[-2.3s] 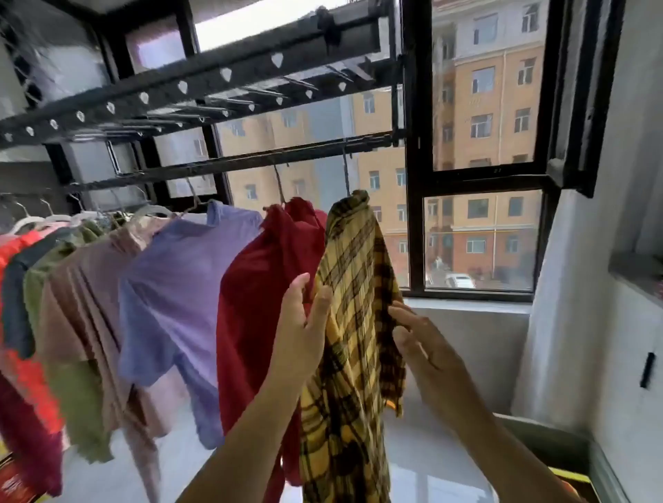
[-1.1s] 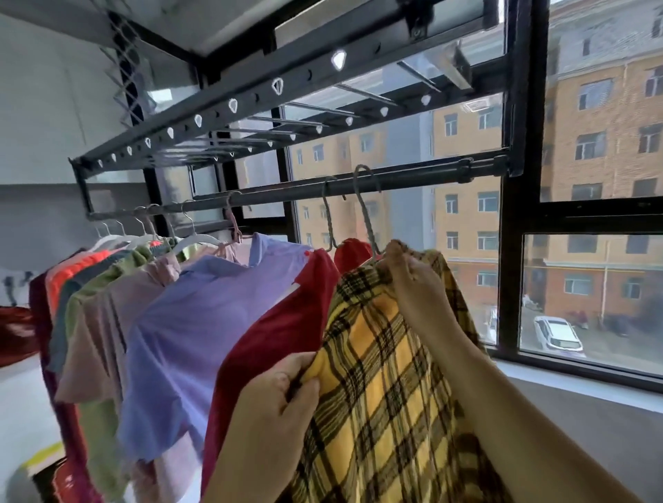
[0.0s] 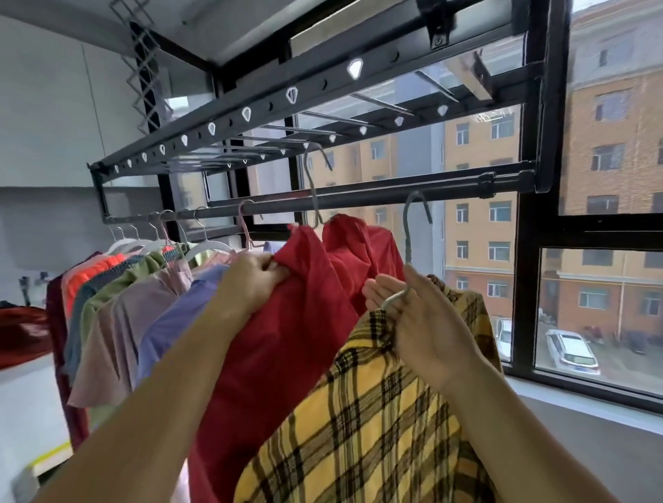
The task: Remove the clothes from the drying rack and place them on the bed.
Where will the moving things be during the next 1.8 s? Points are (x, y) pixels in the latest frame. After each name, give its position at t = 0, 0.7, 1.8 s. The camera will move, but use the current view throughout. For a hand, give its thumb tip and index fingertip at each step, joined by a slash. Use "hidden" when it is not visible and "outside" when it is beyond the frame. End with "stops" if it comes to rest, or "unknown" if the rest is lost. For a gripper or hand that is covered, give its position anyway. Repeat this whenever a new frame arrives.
yellow plaid shirt: (373, 425) (298, 494) (179, 320)
red hooded top: (285, 332) (280, 355) (166, 296)
lavender T-shirt: (181, 316) (181, 316) (161, 269)
left hand: (287, 265)/(283, 269) (274, 382)/(277, 400) (211, 218)/(223, 237)
right hand: (404, 261)/(372, 276) (320, 316)/(293, 312) (214, 248)/(216, 246)

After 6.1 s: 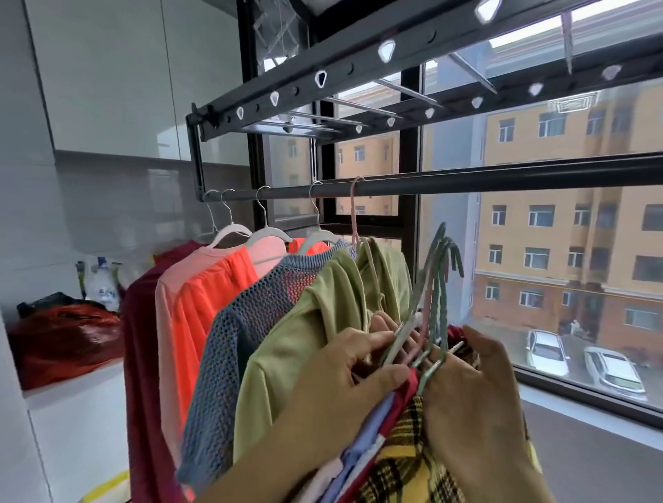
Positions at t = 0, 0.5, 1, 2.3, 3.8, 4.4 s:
yellow plaid shirt: (409, 462) (385, 478) (404, 482) (380, 447) (254, 423) (211, 380)
red hooded top: (394, 410) (377, 408) (350, 428) (334, 419) (269, 341) (235, 326)
lavender T-shirt: (357, 446) (342, 440) (335, 425) (321, 425) (219, 396) (196, 356)
pale pink T-shirt: (326, 477) (310, 446) (309, 431) (299, 431) (192, 415) (173, 365)
olive green garment: (306, 342) (303, 357) (300, 356) (291, 409) (161, 430) (170, 351)
blue knit sweater: (233, 353) (233, 353) (233, 353) (270, 341) (136, 418) (137, 337)
left hand: (416, 367)/(405, 319) (346, 251)/(332, 241) (355, 241)/(350, 256) (304, 251)/(284, 242) (270, 317)/(256, 331) (256, 237)/(255, 248)
right hand: (472, 335)/(405, 329) (445, 332)/(390, 314) (430, 319)/(390, 312) (408, 312)/(369, 311) (297, 296)/(277, 299) (254, 286)/(251, 290)

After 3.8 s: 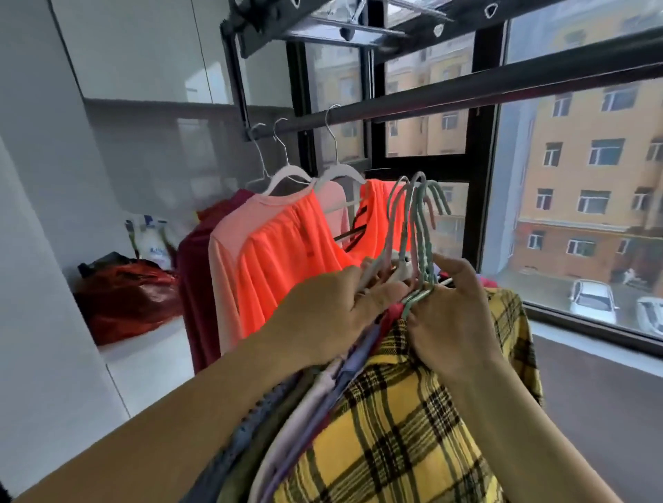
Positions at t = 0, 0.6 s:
yellow plaid shirt: (388, 436) (311, 367)
red hooded top: (388, 319) (330, 295)
lavender T-shirt: (331, 394) (285, 334)
pale pink T-shirt: (300, 420) (258, 345)
olive green garment: (264, 441) (252, 327)
blue knit sweater: (238, 441) (199, 306)
left hand: (405, 290)/(369, 305) (331, 177)/(328, 193)
right hand: (430, 256)/(392, 260) (359, 242)/(343, 247)

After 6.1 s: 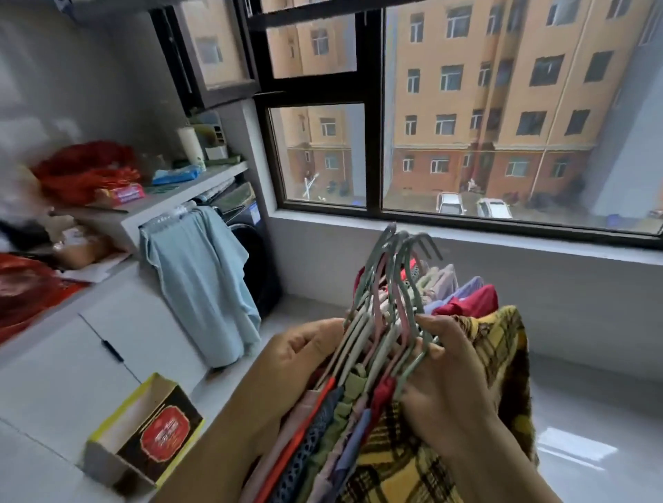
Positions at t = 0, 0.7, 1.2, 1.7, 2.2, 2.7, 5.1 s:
yellow plaid shirt: (414, 456) outside hidden hidden hidden hidden hidden
red hooded top: (381, 399) outside hidden hidden hidden hidden hidden
lavender T-shirt: (352, 441) outside hidden hidden hidden hidden hidden
pale pink T-shirt: (334, 456) outside hidden hidden hidden hidden hidden
blue knit sweater: (309, 441) outside hidden hidden hidden hidden hidden
neon orange jacket: (295, 441) outside hidden hidden hidden hidden hidden

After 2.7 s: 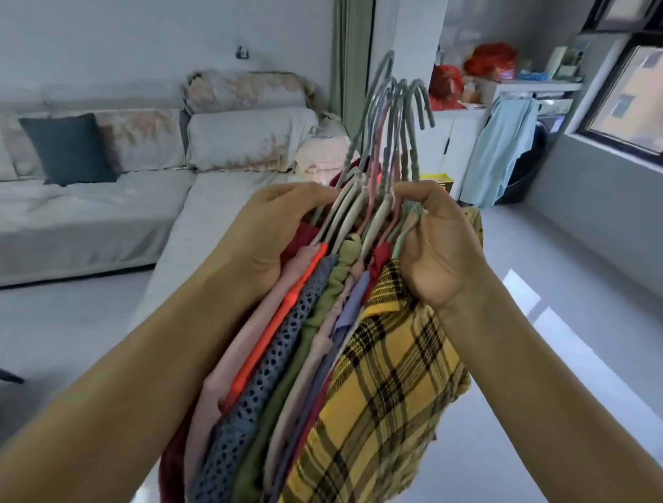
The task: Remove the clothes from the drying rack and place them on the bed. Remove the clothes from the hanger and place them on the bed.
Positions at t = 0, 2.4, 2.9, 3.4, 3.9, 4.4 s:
yellow plaid shirt: (383, 384) (111, 151) (195, 156) (212, 144) (228, 153) (228, 153)
red hooded top: (378, 264) (105, 154) (190, 155) (203, 141) (226, 164) (226, 164)
lavender T-shirt: (344, 322) (91, 116) (185, 134) (256, 147) (275, 175) (275, 175)
pale pink T-shirt: (309, 368) (93, 148) (190, 151) (256, 168) stops
olive green garment: (306, 337) (14, 70) (143, 89) (232, 119) (315, 270) (315, 270)
blue knit sweater: (264, 379) outside (139, 87) (236, 147) (260, 197) (260, 197)
neon orange jacket: (275, 327) (51, 118) (150, 87) (241, 138) (261, 167) (261, 167)
pink lettered sweatshirt: (243, 353) (66, 141) (182, 164) (251, 196) (255, 202) (255, 202)
maroon trousers: (197, 415) outside (117, 75) (213, 128) (240, 173) (242, 170)
green wire hanger: (357, 150) (24, 28) (145, 79) (240, 136) (265, 176) (263, 170)
white plastic hanger: (337, 207) (36, 45) (153, 95) (241, 143) (270, 178) (270, 178)
left hand: (337, 192)/(351, 205) (7, 32)/(9, 28) (146, 75)/(140, 71) (231, 131)/(236, 125) (233, 171)/(248, 173) (248, 161)/(252, 160)
right hand: (391, 192)/(351, 185) (39, 33)/(21, 32) unknown

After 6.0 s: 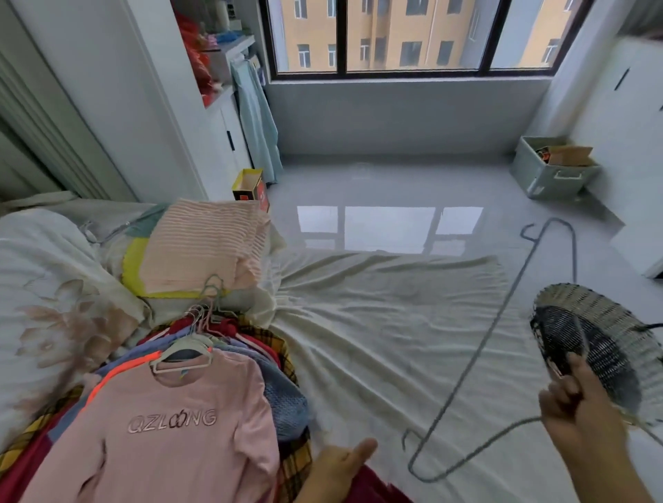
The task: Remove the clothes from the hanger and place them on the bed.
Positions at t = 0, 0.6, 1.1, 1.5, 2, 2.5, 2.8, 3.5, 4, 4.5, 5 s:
pink lettered sweatshirt: (166, 436) (166, 436) (166, 436) (166, 436) (166, 436) (166, 436) (166, 436) (198, 444) (261, 397) (381, 429) (438, 447)
maroon trousers: (373, 487) (387, 379) (392, 340) (394, 321) stops
green wire hanger: (523, 358) hidden hidden hidden hidden (299, 275) stops
white plastic hanger: (183, 353) (183, 353) (183, 353) (183, 353) (183, 353) (183, 353) (183, 353) (187, 351) (264, 311) (451, 385) (544, 396)

